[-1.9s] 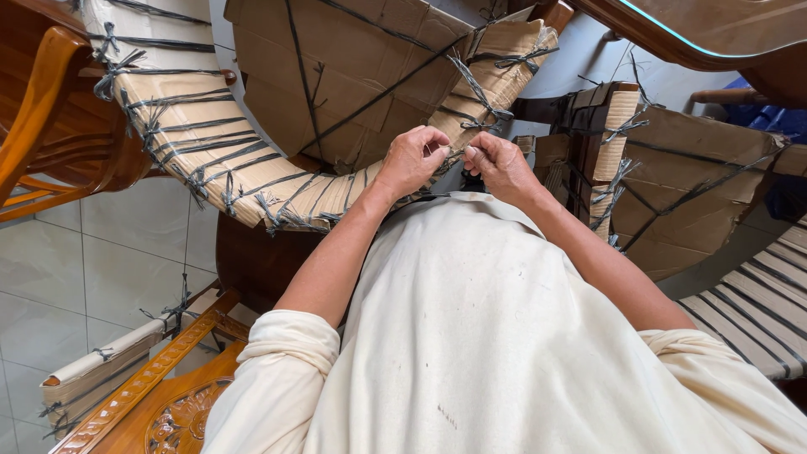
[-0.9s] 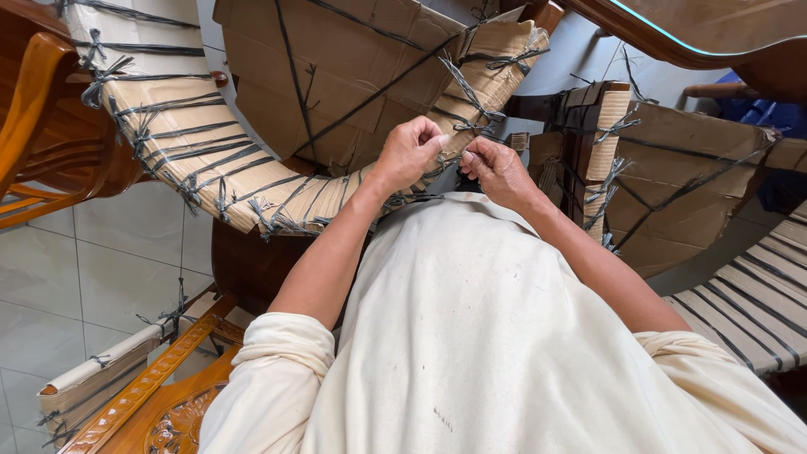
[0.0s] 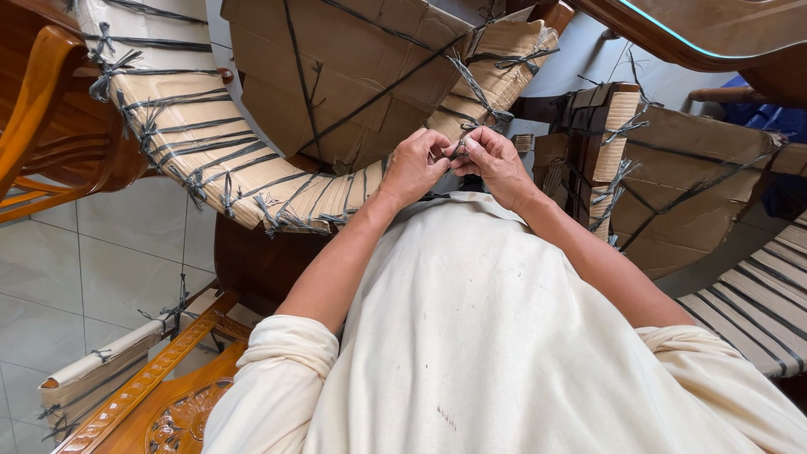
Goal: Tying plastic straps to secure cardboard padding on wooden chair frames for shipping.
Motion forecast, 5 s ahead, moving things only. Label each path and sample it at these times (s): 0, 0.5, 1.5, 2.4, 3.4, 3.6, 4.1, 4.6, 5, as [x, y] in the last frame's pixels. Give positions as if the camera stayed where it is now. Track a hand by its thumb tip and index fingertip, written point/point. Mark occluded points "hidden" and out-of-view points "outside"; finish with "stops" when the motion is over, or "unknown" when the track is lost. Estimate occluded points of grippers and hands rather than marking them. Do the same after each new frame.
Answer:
left hand: [447, 163]/[448, 149] [447, 157]/[445, 154] [443, 152]/[441, 153] [434, 156]/[429, 158] [439, 144]/[438, 145] [441, 143]/[443, 144] [440, 140]/[439, 143] [443, 142]/[442, 143] [436, 145]/[434, 146]
right hand: [467, 137]/[462, 145] [461, 141]/[456, 146] [442, 158]/[444, 139] [469, 131]/[461, 136] [486, 127]/[479, 134] [488, 131]/[480, 138] [492, 126]/[483, 135] [500, 130]/[492, 137] [498, 132]/[489, 141]

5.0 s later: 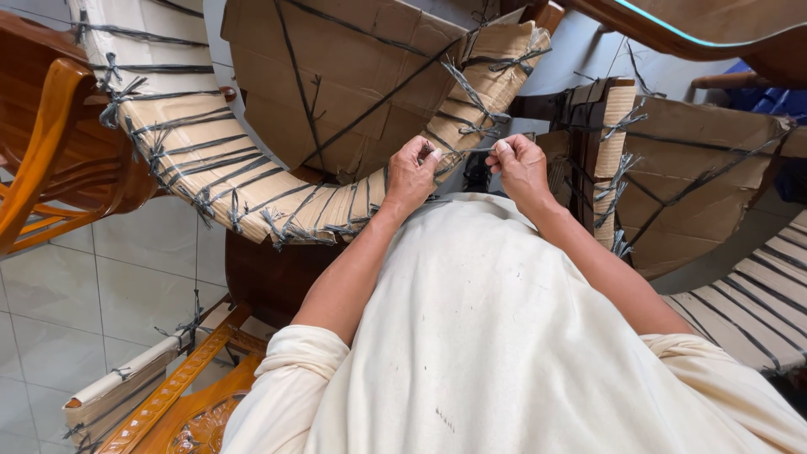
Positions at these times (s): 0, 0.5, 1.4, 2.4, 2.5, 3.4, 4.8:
left hand: [438, 155]/[437, 156] [449, 163]/[453, 158] [448, 159]/[451, 158] [456, 164]/[456, 158] [454, 166]/[455, 162] [444, 154]/[445, 159] [456, 156]/[461, 152]
right hand: [501, 141]/[492, 150] [505, 138]/[497, 146] [499, 136]/[493, 146] [502, 135]/[495, 145] [501, 136]/[494, 145] [493, 139]/[486, 147] [473, 131]/[461, 124]

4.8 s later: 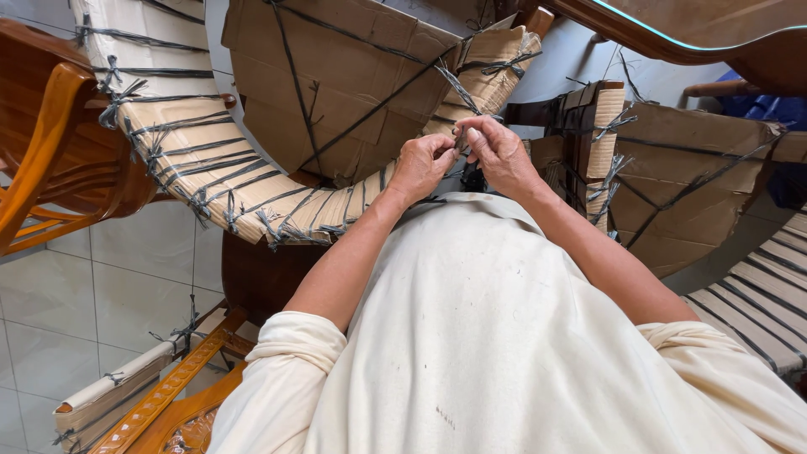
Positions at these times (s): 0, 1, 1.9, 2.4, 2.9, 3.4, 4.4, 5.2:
left hand: [454, 154]/[459, 150] [451, 149]/[453, 151] [447, 144]/[451, 147] [445, 142]/[447, 143] [445, 142]/[447, 146] [450, 140]/[452, 143] [444, 156]/[439, 119] [446, 155]/[444, 133]
right hand: [470, 129]/[458, 122] [459, 155]/[457, 153] [455, 150]/[451, 139] [459, 150]/[455, 153] [451, 151]/[452, 151] [455, 147]/[455, 146] stops

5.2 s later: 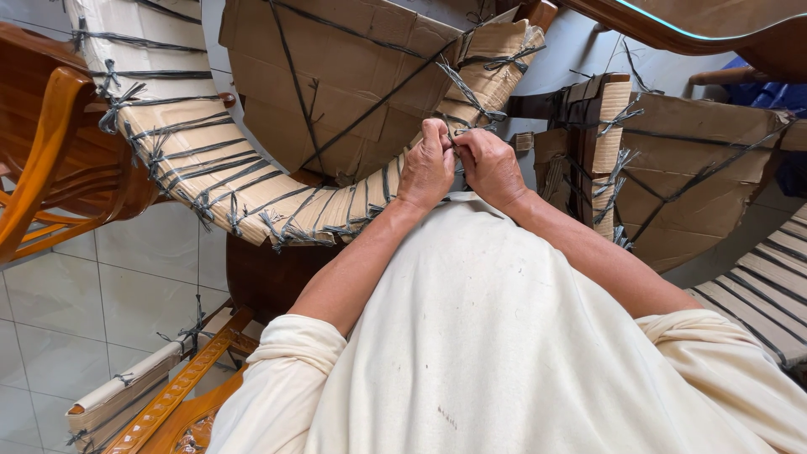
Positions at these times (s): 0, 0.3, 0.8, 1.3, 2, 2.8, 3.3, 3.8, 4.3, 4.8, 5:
left hand: [448, 153]/[445, 131] [449, 153]/[444, 134] [450, 152]/[449, 144] [457, 151]/[458, 147] [457, 154]/[457, 147] [440, 154]/[437, 153] [410, 172]/[418, 167] [419, 188]/[424, 180] [420, 189]/[424, 180] [426, 186]/[435, 168] [431, 180]/[439, 170]
right hand: [458, 147]/[454, 142] [460, 146]/[455, 144] [464, 153]/[461, 153] [468, 149]/[464, 150] [467, 149]/[464, 150] [471, 151]/[473, 157] [463, 180]/[458, 168] [443, 170]/[448, 184] [436, 194]/[439, 193] [447, 177]/[447, 175] [460, 167]/[459, 166]

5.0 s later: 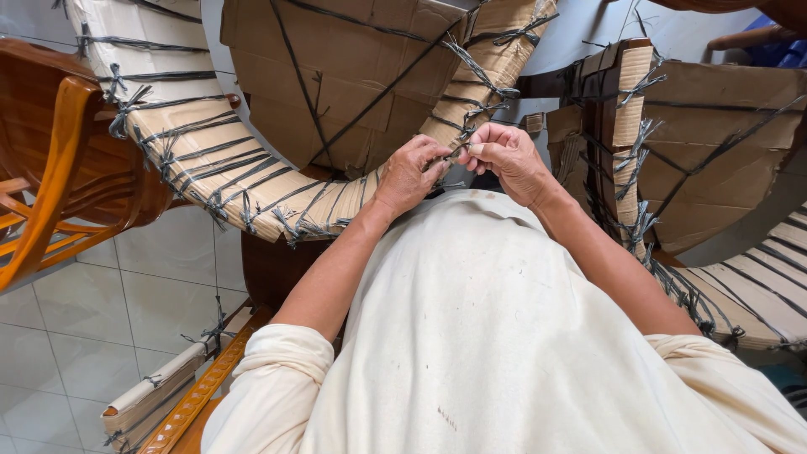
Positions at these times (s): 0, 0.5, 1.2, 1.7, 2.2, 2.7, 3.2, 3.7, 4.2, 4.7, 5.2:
dark gray plastic strap: [453, 153] [436, 147] [435, 157] [450, 160] [473, 159] [476, 157] [489, 153] [490, 145] [480, 143] [471, 137] [478, 143]
left hand: [442, 166]/[450, 155] [433, 150]/[434, 156] [431, 151]/[433, 153] [435, 169]/[430, 170] [456, 166]/[451, 168] [442, 156]/[440, 160] [481, 150]/[477, 161] [481, 161]/[486, 147] [481, 154]/[479, 153] [476, 146]/[475, 142] [476, 148]/[473, 133]
right hand: [471, 150]/[469, 149] [470, 148]/[472, 138] [441, 162]/[440, 161] [490, 138]/[483, 149] [515, 142]/[508, 153] [528, 138]/[520, 146] [532, 139]/[524, 145] [503, 139]/[499, 144] [487, 139]/[474, 132] [490, 143]/[478, 142] [512, 150]/[511, 130]

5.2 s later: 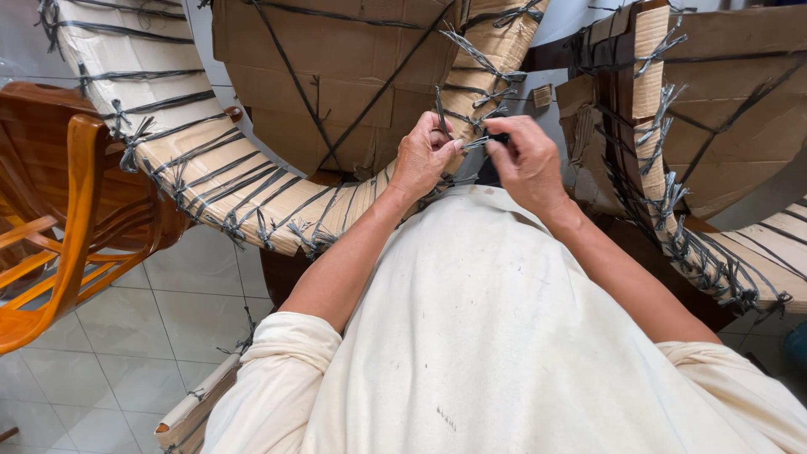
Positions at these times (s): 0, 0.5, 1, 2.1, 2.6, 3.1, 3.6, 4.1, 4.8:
left hand: [458, 145]/[453, 132] [451, 141]/[447, 129] [453, 154]/[445, 122] [450, 149]/[458, 130] [459, 141]/[453, 144] [464, 145]/[458, 148] [453, 147]/[449, 149] [387, 163]/[388, 158] [382, 210]/[386, 206]
right hand: [489, 142]/[483, 123] [460, 147]/[458, 135] [463, 143]/[457, 142] [462, 146]/[462, 145] [468, 147]/[464, 149] [470, 140]/[468, 139] [477, 146]/[479, 148] [551, 167]/[547, 164] [535, 203]/[534, 198]

